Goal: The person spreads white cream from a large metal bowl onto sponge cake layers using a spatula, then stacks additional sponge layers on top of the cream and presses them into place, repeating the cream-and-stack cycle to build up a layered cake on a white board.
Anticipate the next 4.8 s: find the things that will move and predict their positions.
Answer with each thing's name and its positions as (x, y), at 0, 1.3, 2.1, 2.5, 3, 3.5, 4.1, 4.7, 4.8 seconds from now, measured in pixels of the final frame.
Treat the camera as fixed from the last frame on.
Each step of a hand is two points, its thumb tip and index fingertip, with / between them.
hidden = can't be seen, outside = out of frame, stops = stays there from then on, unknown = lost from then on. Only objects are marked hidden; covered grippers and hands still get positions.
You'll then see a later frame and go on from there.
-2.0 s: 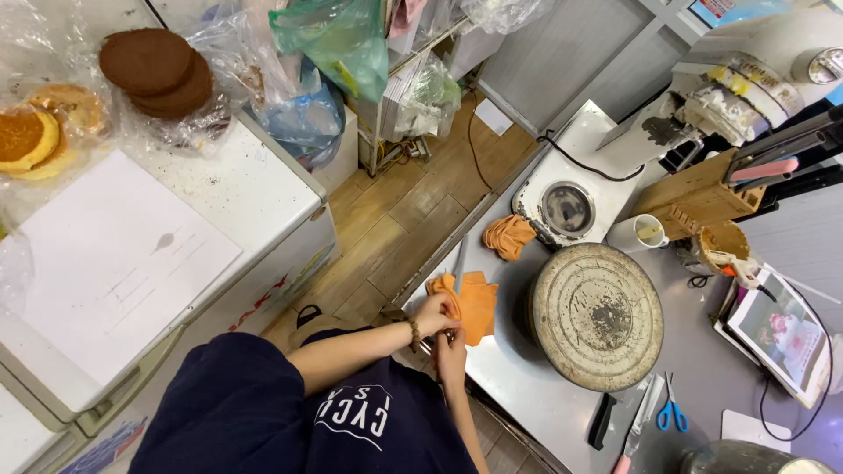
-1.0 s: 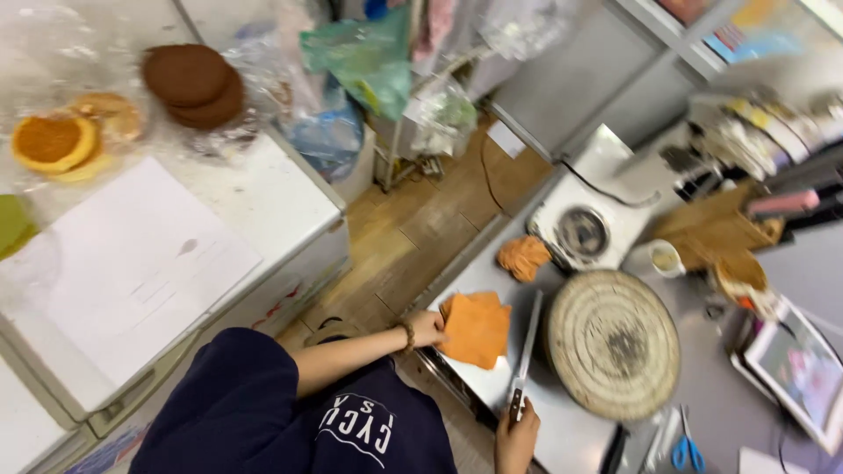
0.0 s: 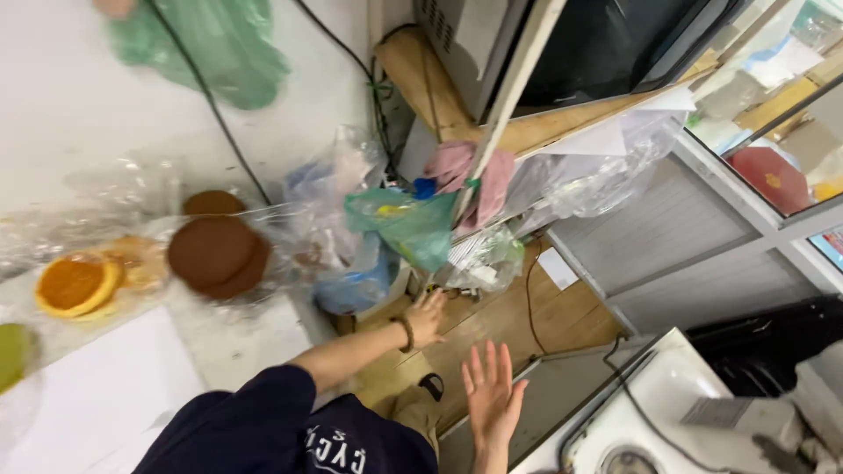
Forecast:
square white cake board: hidden hidden hidden hidden hidden hidden (487, 276) (593, 267) (595, 285)
left hand: (449, 344)/(456, 313) (445, 282)/(446, 274) (457, 265)/(456, 256) (451, 265)/(449, 257) (447, 269)/(444, 260) (461, 271)/(468, 254) (509, 240)/(510, 241) (541, 279)/(561, 282) (543, 282)/(550, 283)
right hand: (526, 378)/(504, 344) (454, 274)/(459, 268) (461, 267)/(458, 267) (459, 269)/(455, 262) (460, 263)/(460, 261) (463, 270)/(467, 272) (465, 296)/(474, 292) (572, 331)/(586, 315) (580, 355)/(585, 332)

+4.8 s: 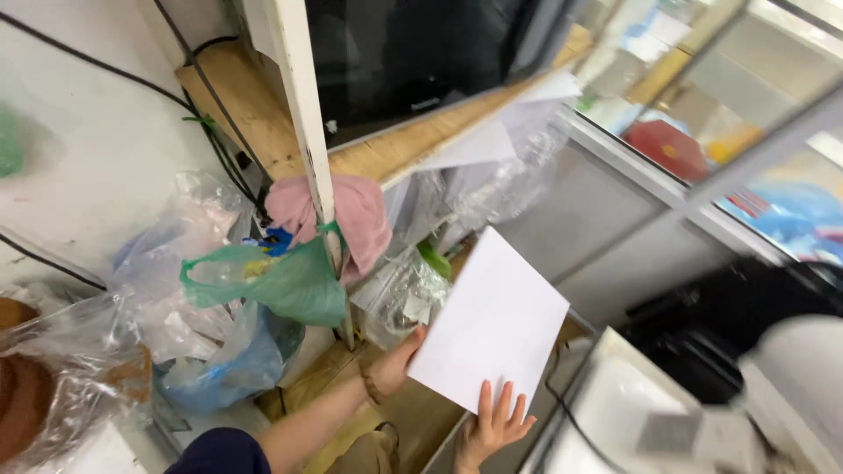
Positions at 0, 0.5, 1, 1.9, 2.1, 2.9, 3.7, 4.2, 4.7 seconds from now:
square white cake board: (490, 325) outside outside outside outside outside outside outside outside
left hand: (432, 338)/(447, 331) outside outside outside outside outside outside outside outside
right hand: (490, 405)/(487, 382) outside outside unknown

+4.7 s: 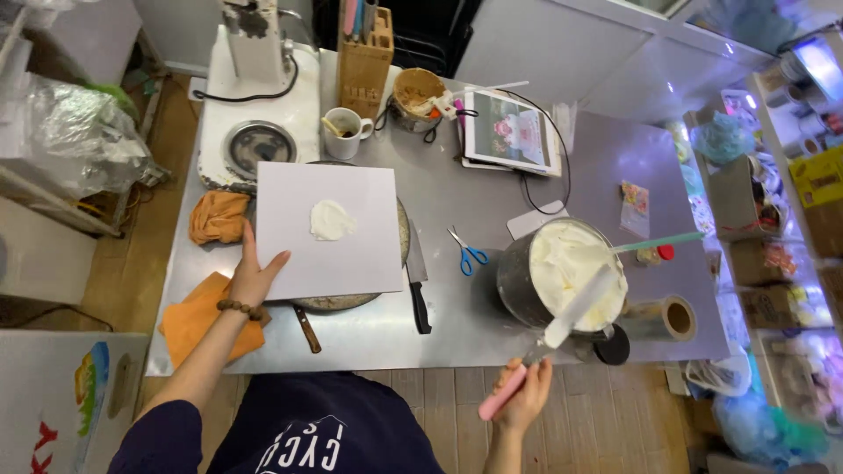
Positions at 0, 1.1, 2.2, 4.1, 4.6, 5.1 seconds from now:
flat orange cloth: (208, 323) (208, 323) (223, 294) hidden hidden hidden
square white cake board: (329, 230) (357, 215) stops
pink-handled icing spatula: (549, 342) (358, 273) (530, 398) hidden hidden outside
left hand: (285, 253)/(247, 219) (150, 367)/(147, 344) (266, 325)/(253, 284) outside outside outside
right hand: (536, 366)/(540, 351) (340, 300)/(362, 278) (511, 424)/(526, 411) unknown

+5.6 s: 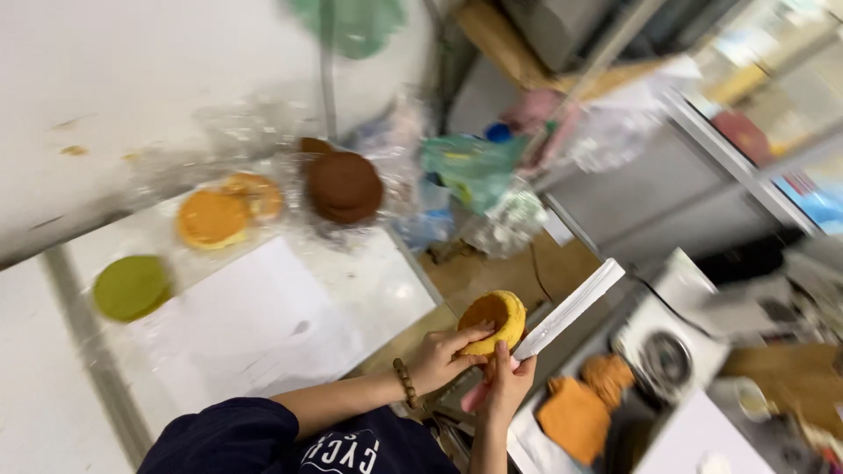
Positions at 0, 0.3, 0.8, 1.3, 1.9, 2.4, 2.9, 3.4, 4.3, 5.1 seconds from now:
square white cake board: (705, 450) (705, 450) (705, 450) (705, 450) (705, 450) (705, 450) (705, 450) (705, 450) (705, 450) outside
pink-handled icing spatula: (537, 340) (636, 448) outside outside outside outside outside outside outside outside
round yellow sponge layer: (491, 321) (560, 396) outside outside outside outside outside outside outside outside
yellow sponge layer with torn edge: (497, 329) (585, 428) outside outside outside outside outside outside outside (681, 465)
left hand: (483, 357)/(488, 326) (567, 401)/(568, 388) (736, 459)/(723, 453) outside/(773, 467) outside outside outside (675, 468)/outside (654, 441)/(681, 452) (646, 425)/(682, 438)
right hand: (505, 345)/(518, 330) (612, 450)/(604, 441) outside outside outside outside outside outside outside outside

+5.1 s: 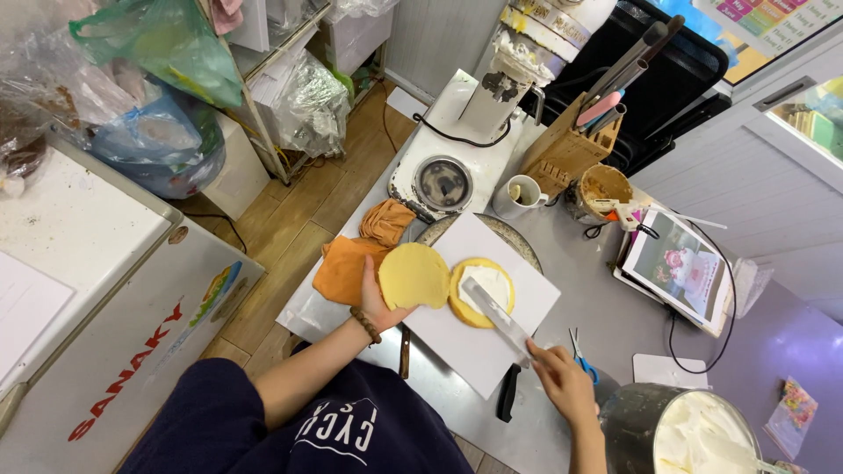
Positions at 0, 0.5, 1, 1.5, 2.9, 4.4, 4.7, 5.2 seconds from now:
square white cake board: (477, 303) (477, 304) (477, 304) (477, 304) (482, 321) (471, 321) stops
pink-handled icing spatula: (520, 342) (687, 451) outside (619, 444) (534, 386) (531, 380) (530, 378) (544, 323)
round yellow sponge layer: (481, 292) (485, 297) (485, 297) (485, 297) (488, 313) (485, 314) (483, 324) (477, 315)
yellow sponge layer with torn edge: (414, 276) (411, 281) (426, 293) (427, 289) (437, 259) (486, 310) (481, 318) (477, 311)
left hand: (366, 252)/(415, 252) (368, 254)/(417, 258) (382, 262)/(428, 269) (381, 259)/(430, 264) (415, 238)/(442, 239) (502, 351)/(526, 328) (510, 306)/(523, 292) (476, 294)/(473, 269)
right hand: (535, 361)/(532, 341) outside/(704, 472) outside outside (540, 418)/(547, 395) (499, 378)/(521, 375) (497, 377)/(521, 374) (506, 330)/(543, 328)

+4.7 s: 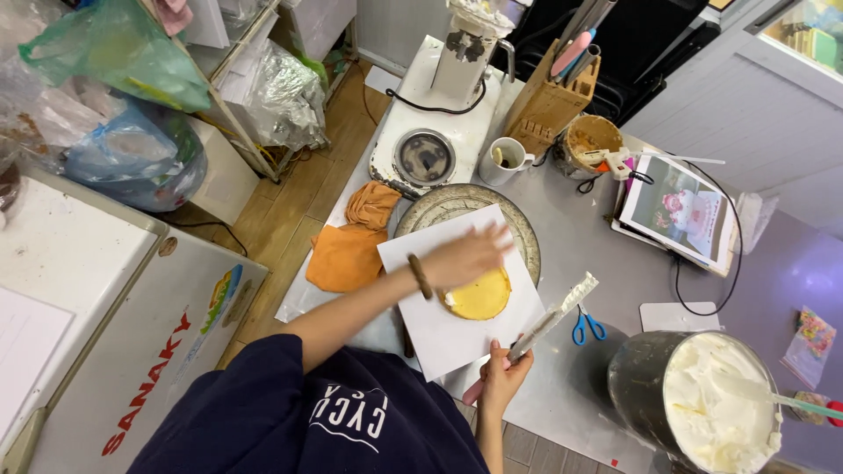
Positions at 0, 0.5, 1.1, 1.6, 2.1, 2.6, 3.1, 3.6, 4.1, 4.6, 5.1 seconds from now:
square white cake board: (464, 290) (458, 290) (458, 290) (461, 290) (466, 258) stops
pink-handled icing spatula: (529, 338) (537, 281) (564, 302) (664, 446) (683, 451) outside outside outside outside outside (496, 300)
round yellow sponge layer: (476, 291) (467, 283) (467, 283) (469, 284) (474, 256) stops
yellow sponge layer with torn edge: (476, 286) (470, 279) (470, 276) (472, 277) (478, 249) stops
left hand: (499, 269)/(511, 253) (464, 262)/(459, 237) (481, 316)/(499, 286) (431, 303)/(455, 240) (424, 316)/(427, 244) (431, 313)/(423, 241) (614, 452)/(624, 362) (675, 453)/(657, 355) (571, 396)/(581, 346) (415, 250)/(394, 211) (422, 256)/(407, 212)
right hand: (496, 341)/(520, 336) (499, 294)/(536, 287) (527, 313)/(558, 308) (614, 456)/(658, 454) (639, 466)/(676, 458) outside outside outside outside outside (499, 328)/(503, 303)

